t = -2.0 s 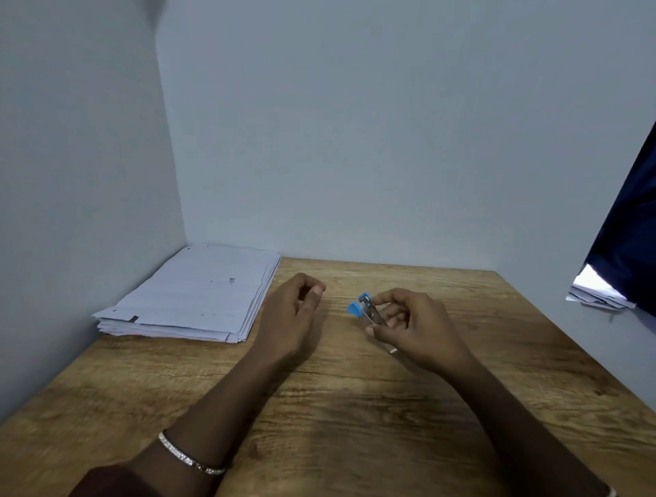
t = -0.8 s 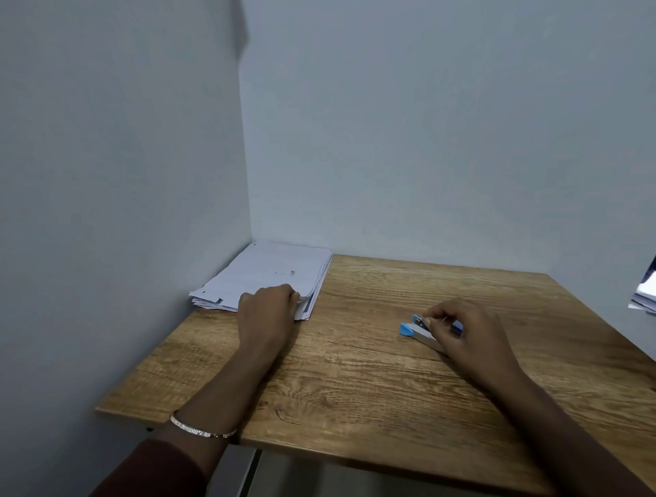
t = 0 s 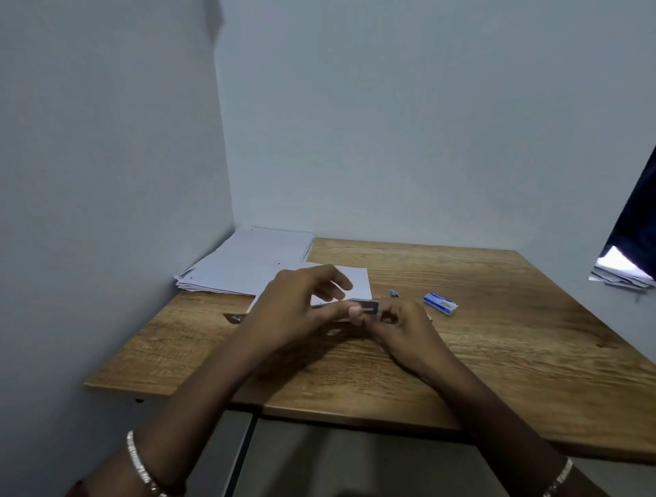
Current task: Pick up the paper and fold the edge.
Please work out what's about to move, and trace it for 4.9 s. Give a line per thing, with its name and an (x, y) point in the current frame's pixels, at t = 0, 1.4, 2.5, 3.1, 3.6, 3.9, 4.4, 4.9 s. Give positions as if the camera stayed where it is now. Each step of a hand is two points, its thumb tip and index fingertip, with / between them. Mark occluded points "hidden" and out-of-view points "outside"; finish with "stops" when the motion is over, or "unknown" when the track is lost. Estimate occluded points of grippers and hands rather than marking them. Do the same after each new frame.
white paper sheet with grey printed header: (313, 288) (321, 310) stops
left hand: (359, 307)/(349, 290) (288, 321)/(266, 283) (344, 360)/(347, 326) (306, 340)/(299, 334) (285, 349)/(283, 339) (316, 345)/(330, 311) (368, 359)/(358, 323) (340, 363)/(336, 328)
right hand: (353, 315)/(347, 319) (370, 320)/(373, 309) (366, 325)/(387, 321) (365, 318)/(386, 323) (365, 316)/(391, 322) (363, 317)/(389, 323) (365, 315)/(388, 320) (343, 343)/(336, 338)

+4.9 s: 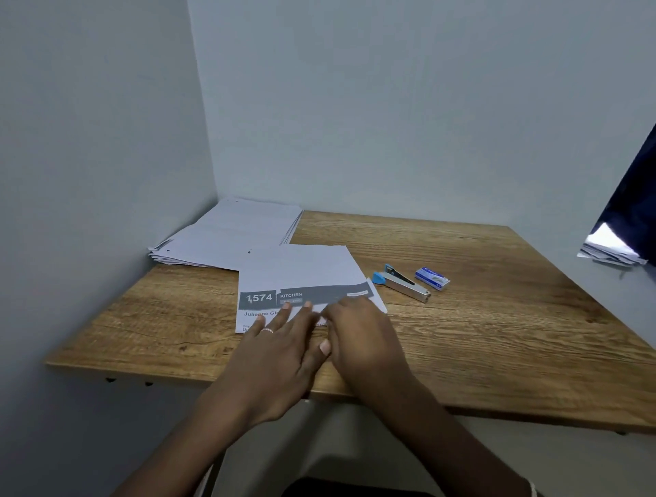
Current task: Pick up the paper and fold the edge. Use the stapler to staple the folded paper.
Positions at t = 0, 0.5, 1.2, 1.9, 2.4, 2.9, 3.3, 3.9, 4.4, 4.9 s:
small blue and silver stapler: (401, 284) (401, 284) (401, 284) (401, 284) (401, 284) (401, 284) (401, 284) (402, 277) (370, 230) (346, 227)
white paper sheet with grey printed header: (302, 283) (300, 284) (298, 284) (295, 280) (296, 283) (300, 286) (301, 286) (301, 230) (340, 181) (345, 213)
left hand: (327, 339)/(323, 303) (290, 354)/(283, 339) (255, 351)/(268, 347) (256, 343)/(273, 336) (250, 350)/(271, 338) (254, 313)/(248, 315) (247, 286)/(234, 317) (262, 228)/(271, 222) (327, 208)/(325, 204) (333, 224)/(330, 218)
right hand: (330, 319)/(324, 314) (376, 326)/(352, 304) (372, 314)/(355, 302) (350, 321)/(350, 322) (335, 313)/(324, 320) (372, 307)/(360, 306) (373, 317)/(356, 311) (390, 278)/(396, 274) (361, 247)/(357, 238) (353, 253)/(343, 251)

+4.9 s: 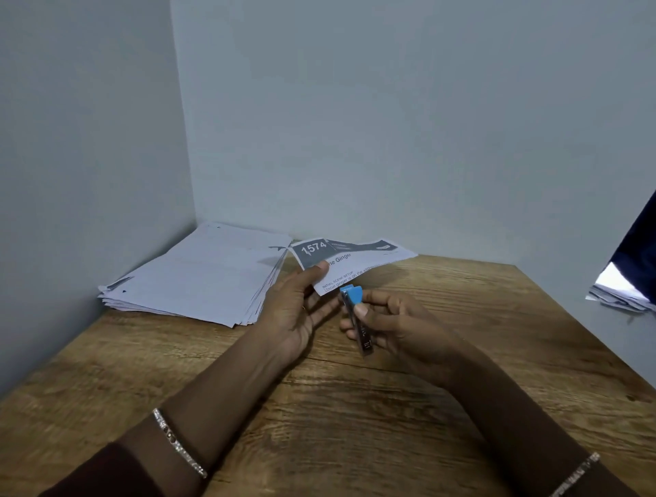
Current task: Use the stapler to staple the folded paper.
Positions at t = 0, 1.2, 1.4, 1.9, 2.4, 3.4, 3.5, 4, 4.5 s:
small blue and silver stapler: (358, 318) (358, 309) (358, 308) (364, 311) (364, 314) (399, 286) (400, 286) (406, 282) (409, 282)
white paper sheet with grey printed header: (343, 256) (353, 254) (347, 255) (355, 260) (352, 263) (331, 269) (336, 274) (348, 289) (345, 276)
left hand: (328, 269)/(325, 261) (334, 264)/(333, 253) (337, 267)/(337, 257) (344, 275)/(345, 271) (339, 274)/(341, 269) (308, 244)/(287, 218) (332, 260)/(329, 241) (343, 266)/(350, 283) (307, 244)/(304, 292)
right hand: (352, 309)/(340, 303) (360, 292)/(340, 294) (360, 292)/(343, 295) (359, 296)/(345, 297) (357, 296)/(345, 301) (372, 280)/(373, 281) (369, 280)/(371, 278) (370, 282)/(373, 276) (373, 279)/(371, 270)

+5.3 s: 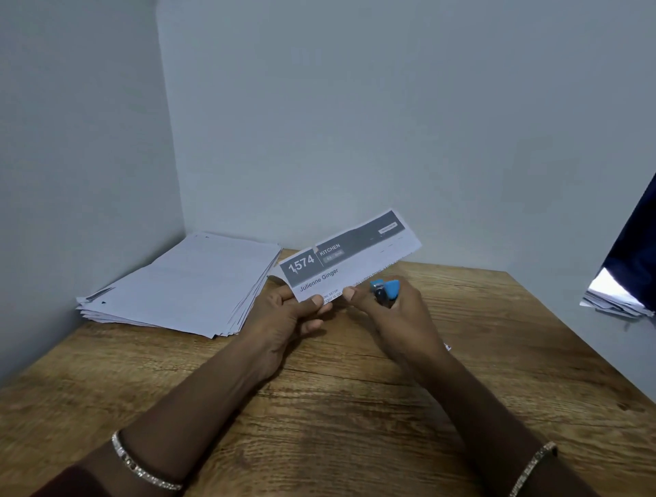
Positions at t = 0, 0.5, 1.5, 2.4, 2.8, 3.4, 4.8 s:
small blue and silver stapler: (385, 292) (351, 316) (359, 313) (387, 291) (373, 300) (379, 296) (379, 297)
white paper sheet with grey printed header: (346, 256) (353, 260) (366, 256) (321, 275) (322, 277) (329, 286) (356, 273)
left hand: (324, 301)/(323, 286) (326, 293)/(325, 280) (340, 294)/(338, 277) (324, 288)/(295, 277) (329, 279)/(296, 285) (333, 286)/(334, 286) (315, 266)/(332, 308)
right hand: (347, 289)/(363, 291) (333, 307)/(329, 296) (347, 301)/(344, 288) (349, 298)/(371, 293) (349, 296)/(353, 287) (349, 292)/(358, 289) (345, 297)/(345, 286)

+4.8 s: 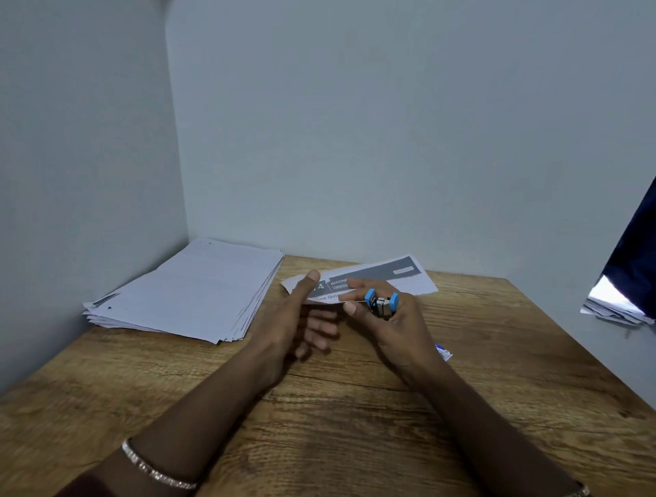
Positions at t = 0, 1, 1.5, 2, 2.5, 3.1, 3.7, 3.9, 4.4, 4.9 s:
small blue and silver stapler: (381, 303) (361, 327) (363, 320) (366, 322) (379, 303) (374, 308) (382, 301) (383, 303) (388, 302) (404, 287)
white paper sheet with grey printed header: (359, 280) (349, 262) (362, 270) (368, 271) (337, 277) (320, 281) (319, 289) (326, 303) (327, 305) (336, 293)
left hand: (318, 273)/(335, 314) (321, 290)/(325, 283) (333, 294)/(338, 287) (338, 295)/(341, 289) (322, 289)/(319, 273) (322, 291)/(320, 273) (327, 308)/(328, 253) (331, 291)/(324, 302) (310, 282)/(325, 273) (293, 271)/(309, 256)
right hand: (348, 303)/(348, 292) (339, 300)/(342, 299) (357, 302)/(346, 298) (355, 303)/(348, 298) (352, 282)/(352, 304) (352, 306)/(351, 287) (354, 297)/(354, 294) (350, 300)/(351, 303) (354, 302)/(353, 291) (380, 279)/(395, 268)

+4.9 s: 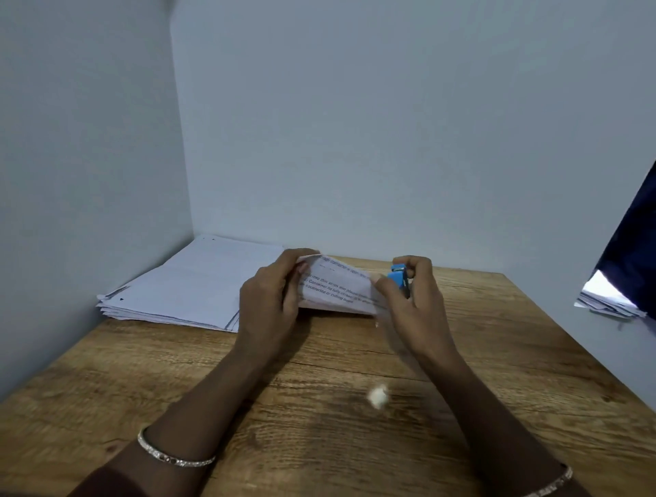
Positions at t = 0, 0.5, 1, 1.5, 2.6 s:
small blue and silver stapler: (399, 280) (385, 338) (368, 329) (407, 321) (410, 348)
white paper sheet with grey printed header: (336, 286) (329, 279) (291, 315) (302, 329) (311, 340)
left hand: (295, 266)/(310, 251) (277, 297)/(295, 262) (301, 361)/(324, 297) (347, 363)/(370, 323) (368, 313)/(355, 321)
right hand: (377, 273)/(392, 262) (368, 340)/(381, 336) (360, 328)/(375, 319) (392, 319)/(414, 324) (483, 304)/(469, 320)

